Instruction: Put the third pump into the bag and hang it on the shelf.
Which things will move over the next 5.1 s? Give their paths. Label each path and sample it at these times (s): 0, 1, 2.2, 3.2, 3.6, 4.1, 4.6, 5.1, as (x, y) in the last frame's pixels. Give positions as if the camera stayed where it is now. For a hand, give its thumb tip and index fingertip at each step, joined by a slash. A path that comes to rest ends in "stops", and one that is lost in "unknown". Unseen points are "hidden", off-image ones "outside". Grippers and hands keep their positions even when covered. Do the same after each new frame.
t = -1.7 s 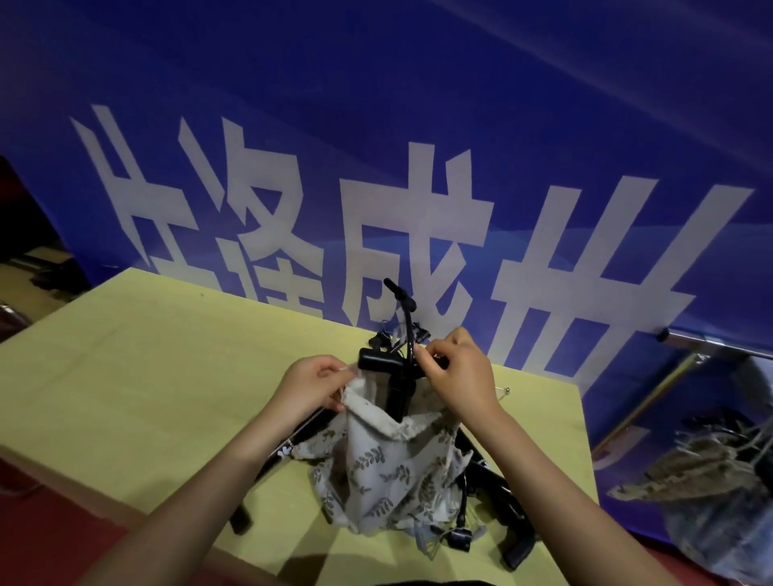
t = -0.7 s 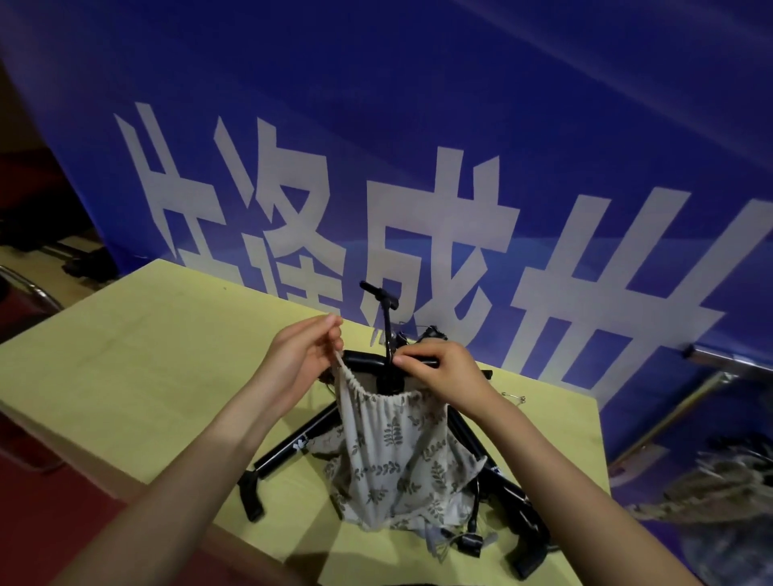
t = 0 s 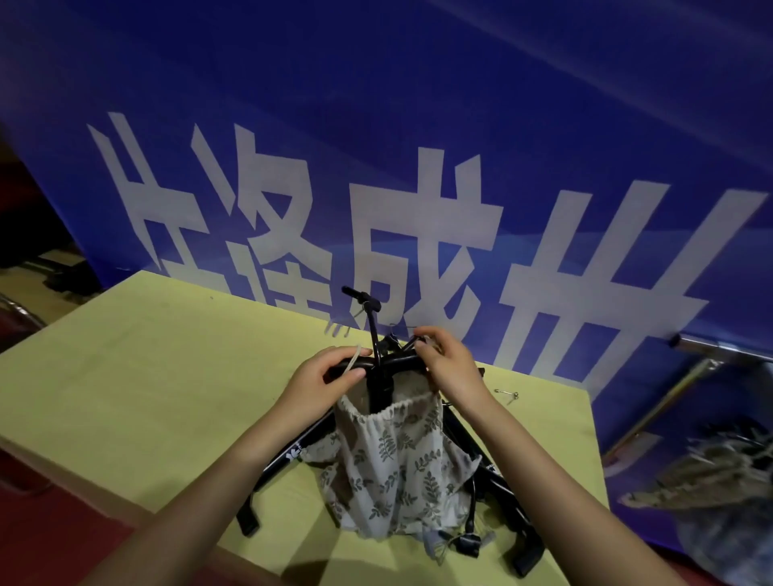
black hand pump: (380, 384) (386, 363) (416, 400) (644, 405) (677, 381) (681, 307) (759, 383) outside
leaf-print drawstring bag: (389, 465) (399, 452) (400, 473) (569, 481) (584, 464) (623, 405) (661, 472) outside
left hand: (362, 367)/(371, 350) (369, 341)/(375, 336) (403, 342)/(423, 347) (652, 348)/(680, 333) (705, 323)/(717, 329) (721, 231)/(692, 249) outside outside
right hand: (420, 338)/(410, 329) (484, 338)/(478, 344) (448, 346)/(431, 335) (679, 356)/(674, 339) (743, 330)/(737, 317) (757, 225)/(755, 214) outside outside

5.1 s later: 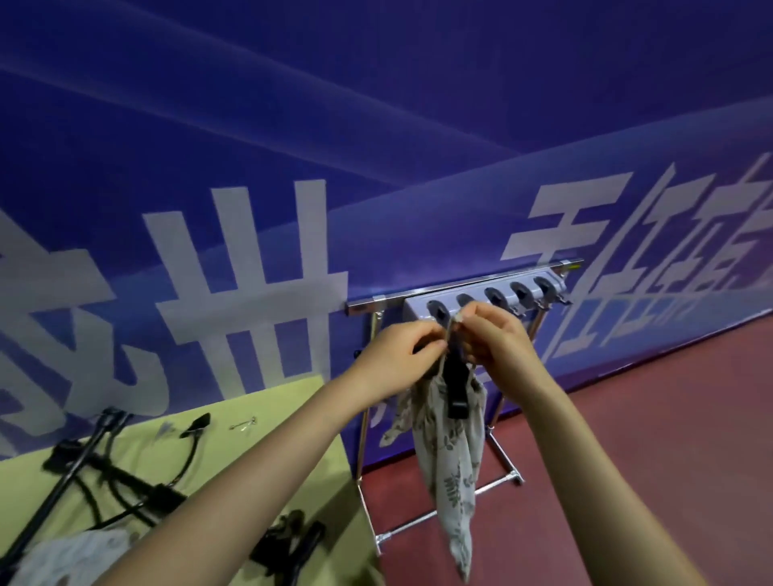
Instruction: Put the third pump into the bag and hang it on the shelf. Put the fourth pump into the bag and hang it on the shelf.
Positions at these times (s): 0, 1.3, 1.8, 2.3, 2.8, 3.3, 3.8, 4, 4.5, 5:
black hand pump: (457, 384) (498, 352) (492, 361) (480, 353) stops
leaf-print drawstring bag: (452, 465) (487, 400) (477, 405) (485, 389) (480, 394) stops
white cartoon-print drawstring bag: (73, 558) (73, 558) (73, 558) (73, 558) (73, 558) outside outside outside (113, 529) (128, 568)
left hand: (442, 339)/(447, 340) (483, 331)/(487, 340) (480, 335)/(480, 345) (455, 348)/(457, 348) (305, 423)/(326, 426) outside outside outside outside outside
right hand: (454, 315)/(458, 333) (495, 315)/(498, 324) (488, 326)/(491, 329) (499, 320)/(495, 320) (372, 384)/(369, 394) (197, 551)/(206, 570) (182, 567)/(196, 554) (180, 557)/(183, 566) (185, 446)/(181, 465) (246, 453)/(256, 466)

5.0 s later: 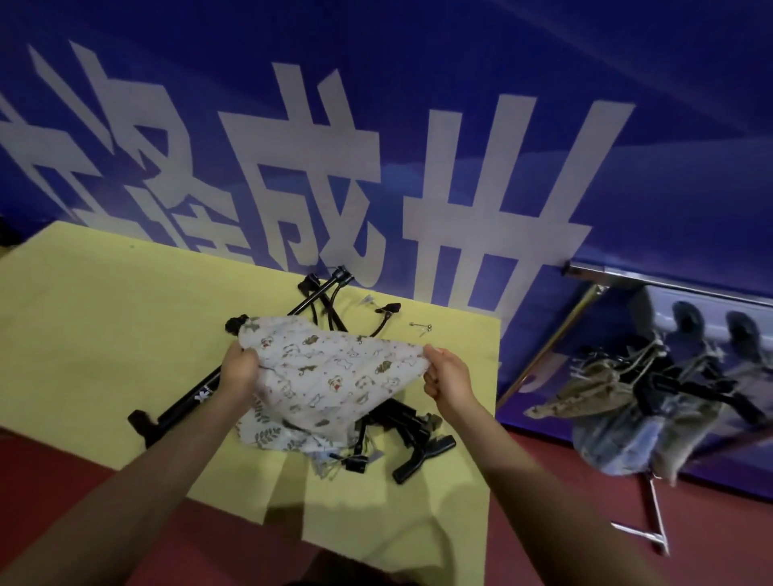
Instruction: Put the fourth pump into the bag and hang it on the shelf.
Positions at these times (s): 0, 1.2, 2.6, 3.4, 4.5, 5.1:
white cartoon-print drawstring bag: (326, 377) (301, 347) (321, 337) (314, 339) (307, 329) (320, 358)
left hand: (253, 356)/(258, 344) (242, 244)/(258, 276) (280, 287)/(286, 304) (285, 278)/(302, 292) (270, 277)/(292, 282) (320, 296)/(335, 309)
right hand: (424, 350)/(429, 364) (281, 275)/(279, 291) (346, 318)/(340, 317) (331, 321)/(337, 312) (296, 374)/(301, 377) (425, 329)/(435, 334)

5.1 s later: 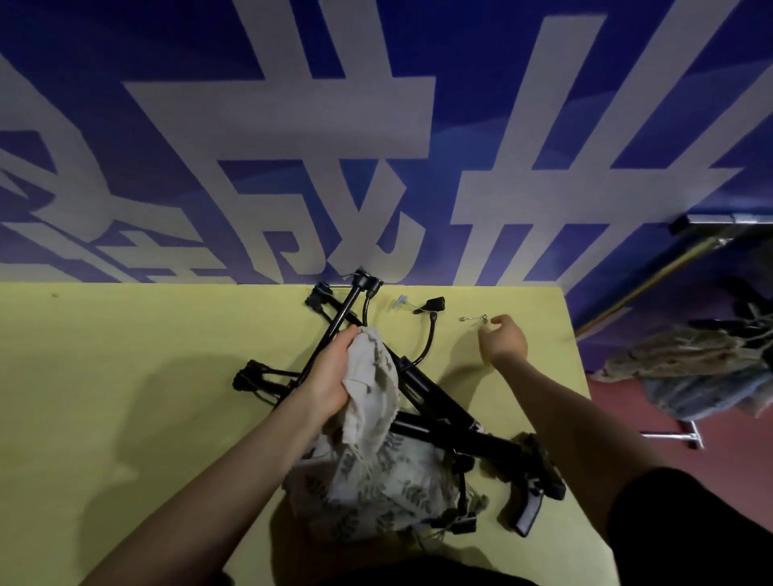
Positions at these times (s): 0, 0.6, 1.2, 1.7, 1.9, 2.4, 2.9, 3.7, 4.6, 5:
white cartoon-print drawstring bag: (368, 393) (373, 388) (314, 411) (304, 446) (289, 465) (362, 490) (366, 476) (363, 486) stops
black hand pump with white logo: (329, 338) (329, 338) (329, 338) (329, 338) (329, 338) (329, 338) (329, 338) (261, 430) (309, 404) (349, 369)
small metal inflation needle: (482, 319) hidden hidden hidden hidden (401, 483) hidden hidden hidden hidden
left hand: (361, 328)/(382, 338) (369, 330)/(389, 337) (297, 360)/(332, 367) (248, 389)/(293, 386) (221, 383)/(264, 386) (319, 453)/(340, 450) (318, 429)/(323, 444) (281, 405)/(281, 406) (334, 370)/(334, 346) (365, 355)/(362, 357)
right hand: (484, 324)/(492, 324) (488, 335)/(495, 340) (362, 407)/(352, 396) (365, 411)/(379, 415) (373, 418)/(400, 427) (414, 492)/(429, 466) (453, 419)/(448, 427) (432, 401)/(436, 410) (508, 256)/(479, 262) (647, 183)/(655, 165)

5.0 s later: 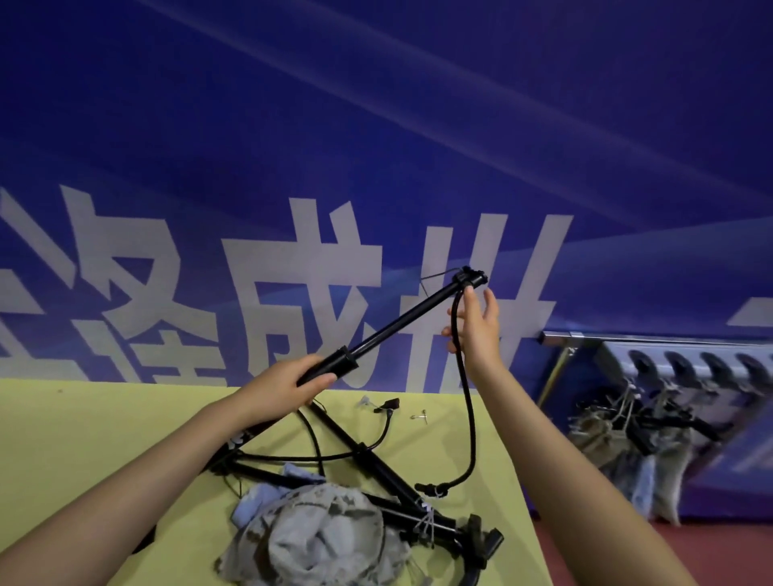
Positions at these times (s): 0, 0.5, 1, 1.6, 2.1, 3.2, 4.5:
black hand pump with white logo: (326, 369) (331, 378) (327, 382) (299, 378) (288, 354) (268, 328) (299, 332)
left hand: (334, 376)/(333, 380) (334, 370)/(333, 390) (353, 357)/(349, 393) (343, 319)/(353, 353) (311, 267)/(338, 296) (273, 279)/(274, 288) (287, 297)/(296, 307)
right hand: (469, 287)/(483, 285) (487, 287)/(481, 291) (469, 285)/(460, 279) (401, 287)/(388, 279) (339, 338)/(332, 342) (354, 375)/(347, 394) (388, 409)/(372, 421)

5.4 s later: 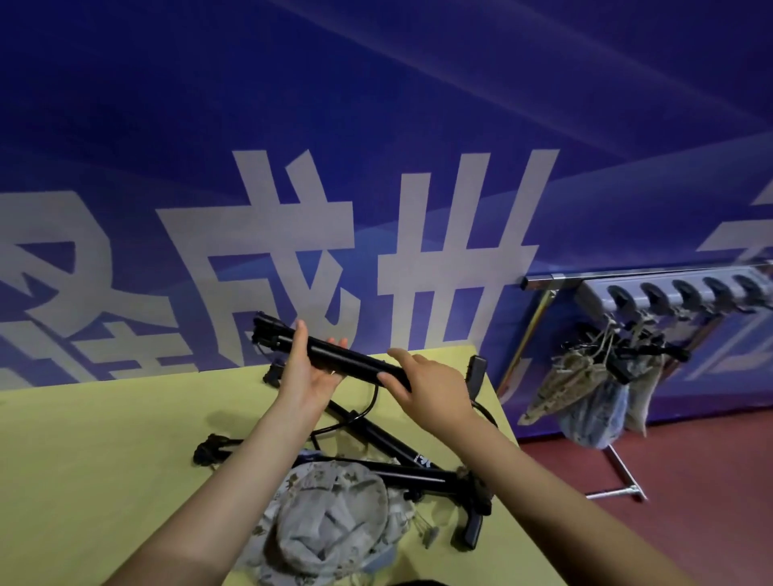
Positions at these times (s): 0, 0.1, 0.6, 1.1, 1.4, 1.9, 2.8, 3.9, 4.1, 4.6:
white cartoon-print drawstring bag: (329, 517) (329, 517) (329, 517) (329, 517) (329, 517) (329, 517) (325, 540) (295, 503) (294, 497) (291, 498)
black hand pump with white logo: (356, 365) (355, 366) (365, 381) (363, 397) (393, 412) (413, 427) (377, 482) (375, 415) (356, 402) (370, 397)
left hand: (308, 322)/(326, 333) (310, 323)/(328, 334) (272, 348)/(267, 360) (306, 354)/(315, 361) (320, 359)/(345, 363) (344, 423)/(330, 428) (328, 439)/(330, 443) (330, 413)/(331, 427) (316, 407)/(322, 411) (316, 416)/(328, 433)
right hand: (380, 370)/(390, 344) (375, 367)/(378, 359) (383, 381)/(388, 397) (373, 402)/(390, 409) (354, 395)/(360, 399) (384, 420)/(389, 418) (367, 499)/(371, 483) (355, 454)/(353, 408) (383, 376)/(385, 353) (430, 318)/(450, 307)

